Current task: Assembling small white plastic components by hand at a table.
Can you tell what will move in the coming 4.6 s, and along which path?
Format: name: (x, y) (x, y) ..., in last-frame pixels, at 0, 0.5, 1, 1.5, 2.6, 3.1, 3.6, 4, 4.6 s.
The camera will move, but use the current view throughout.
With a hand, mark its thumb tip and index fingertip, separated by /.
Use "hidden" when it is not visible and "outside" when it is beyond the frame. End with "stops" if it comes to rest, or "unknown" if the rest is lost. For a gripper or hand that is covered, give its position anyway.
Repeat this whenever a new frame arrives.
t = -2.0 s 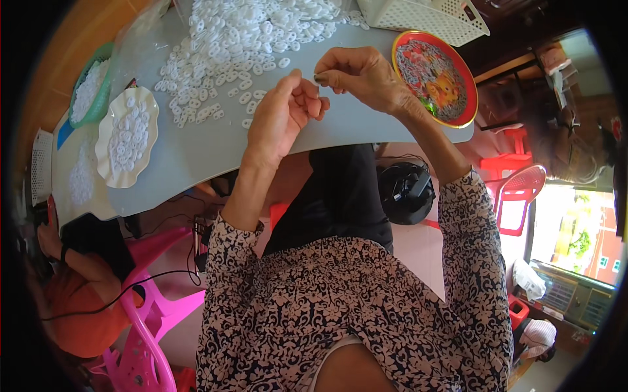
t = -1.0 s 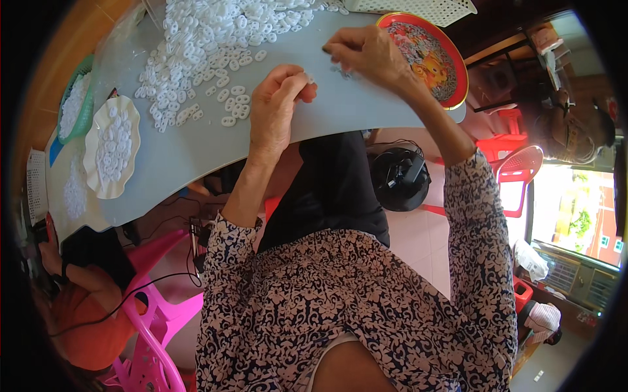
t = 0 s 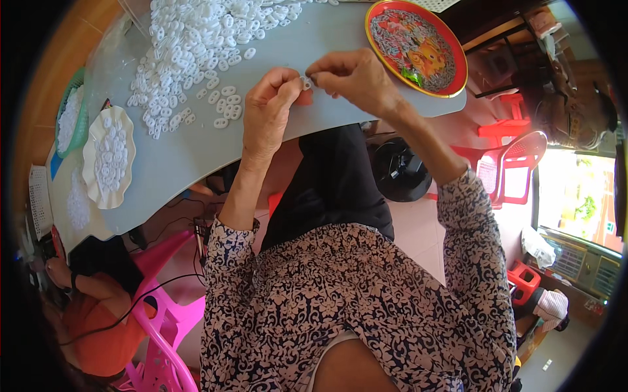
white oval plastic piece: (305, 83) (310, 85) (312, 85) (316, 85) (319, 89) (316, 88) (313, 95) stops
white oval plastic piece: hidden hidden hidden hidden hidden hidden (258, 98) (293, 84) (307, 86)
left hand: (297, 79)/(302, 85) (306, 83)/(308, 86) (305, 82)/(309, 85) (309, 81)/(312, 85) (317, 92)/(316, 94) (302, 96)/(301, 89) (252, 106)/(255, 94) (287, 84)/(290, 79) (301, 87)/(303, 82)
right hand: (319, 79)/(317, 77) (323, 78)/(317, 69) (323, 77)/(320, 66) (324, 78)/(321, 71) (327, 82)/(325, 86) (324, 85)/(322, 85) (320, 93)/(320, 91) (318, 98)/(314, 87) (323, 93)/(316, 81)

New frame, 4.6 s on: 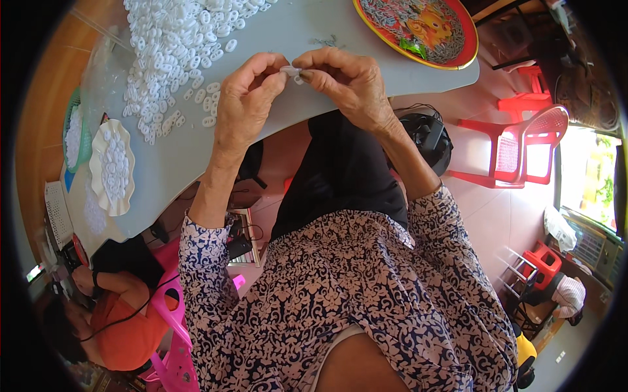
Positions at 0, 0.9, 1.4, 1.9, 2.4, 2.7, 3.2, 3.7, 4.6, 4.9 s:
white oval plastic piece: (289, 71) (290, 65) (299, 63) (302, 62) (299, 67) (302, 69) (304, 76) (309, 80) (310, 75) (305, 72)
left hand: (284, 73)/(286, 67) (278, 61)/(285, 51) (290, 57)/(296, 51) (291, 59)/(295, 73) (287, 63)/(288, 79) (290, 63)/(286, 79) (293, 69)/(288, 83) (295, 73)/(290, 85) (301, 68)/(303, 83) (296, 66)/(301, 81)
right hand: (307, 75)/(298, 64) (310, 72)/(304, 58) (312, 70)/(308, 56) (313, 67)/(312, 54) (299, 87)/(301, 60) (298, 87)/(300, 63) (297, 89)/(306, 74) (301, 87)/(312, 79) (303, 91)/(306, 69) (302, 87)/(306, 68)

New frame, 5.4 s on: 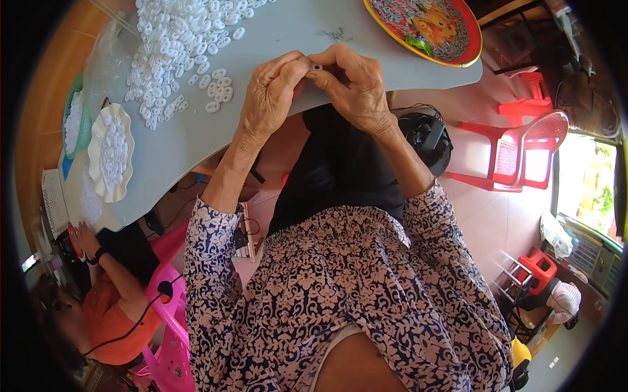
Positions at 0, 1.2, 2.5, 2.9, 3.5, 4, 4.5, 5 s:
white oval plastic piece: hidden hidden hidden (269, 34) (283, 49) (293, 55) (275, 51) (278, 48)
left hand: (302, 58)/(305, 72) (314, 74)/(314, 90) (344, 83)/(341, 88) (265, 49)/(275, 55) (280, 46)/(290, 50) (290, 55)/(296, 61) (274, 53)/(282, 55) (274, 49)/(283, 52)
right hand: (308, 74)/(315, 62) outside (242, 31)/(247, 30) (278, 28)/(276, 31) (290, 39)/(288, 44) (337, 19)/(335, 16) (318, 23)/(315, 18) (291, 18)/(292, 19)

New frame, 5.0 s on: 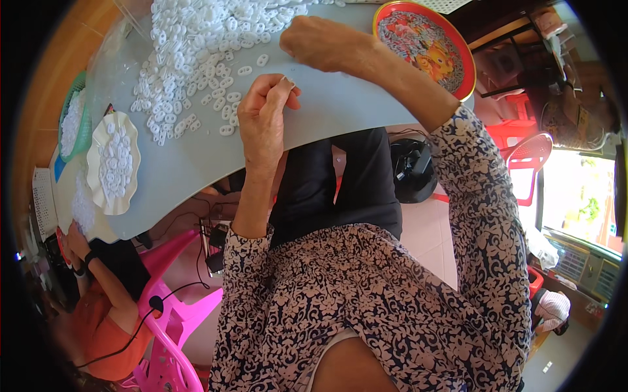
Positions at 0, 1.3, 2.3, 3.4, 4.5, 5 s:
white oval plastic piece: (289, 80) (303, 88) (311, 87) (314, 78) (307, 89) (310, 86)
left hand: (286, 81)/(293, 84) (300, 87)/(305, 89) (310, 90)/(313, 96) (290, 90)/(291, 86) (295, 68)/(301, 78) (311, 71)/(304, 88)
right hand: (299, 49)/(299, 49) (317, 80)/(313, 67) (314, 81)/(313, 86) (319, 75)/(316, 77) (316, 86)/(313, 69) (319, 83)/(315, 68)

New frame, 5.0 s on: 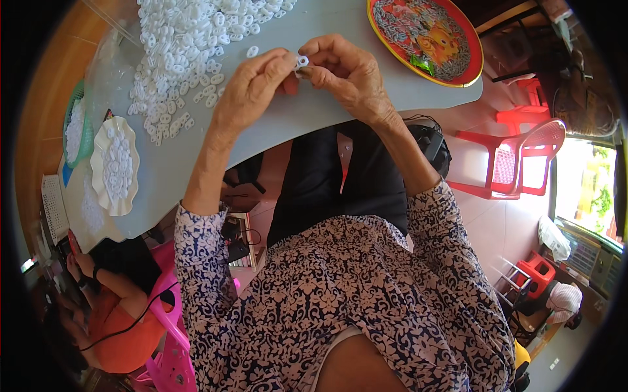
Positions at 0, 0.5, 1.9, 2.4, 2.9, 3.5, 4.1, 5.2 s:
white oval plastic piece: (252, 52) (252, 52) (252, 52) (252, 52) (252, 52) (246, 74) (251, 78) (283, 66)
left hand: (297, 58)/(293, 77) (289, 59)/(291, 79) (290, 57)/(302, 76) (303, 78)/(303, 90) (320, 108)/(318, 110) (326, 110)/(323, 108) (314, 114)/(313, 118) (279, 72)/(290, 73)
right hand: (307, 70)/(303, 55) (296, 84)/(295, 62) (307, 60)/(298, 60) outside (247, 36)/(239, 31) (252, 69)/(248, 67) (258, 71)/(261, 69) (285, 65)/(285, 64)

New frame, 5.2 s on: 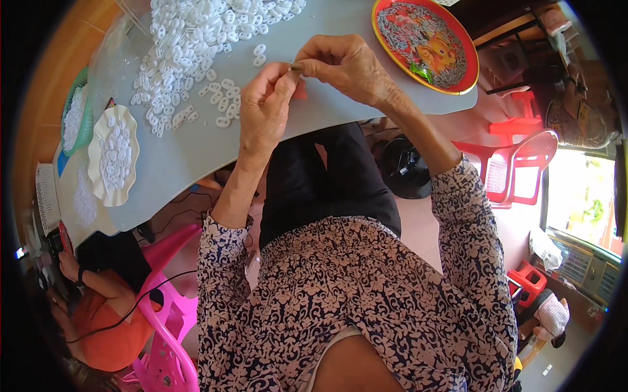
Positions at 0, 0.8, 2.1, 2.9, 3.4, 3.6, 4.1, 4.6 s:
white oval plastic piece: (294, 68) (295, 64) (298, 69) (309, 78) (311, 78) (314, 80) stops
left hand: (291, 72)/(301, 75) (282, 64)/(302, 77) (288, 67)/(299, 72) (304, 78)/(310, 81) (309, 79)/(312, 83) (311, 81)/(313, 84) (313, 81)/(315, 86) (313, 87)/(313, 92)
right hand: (298, 66)/(297, 65) (303, 62)/(301, 60) (335, 46)/(337, 43) (318, 70)/(314, 68) (325, 68)/(319, 59) (323, 71)/(317, 68) (324, 72)/(317, 64) (325, 77)/(320, 67)

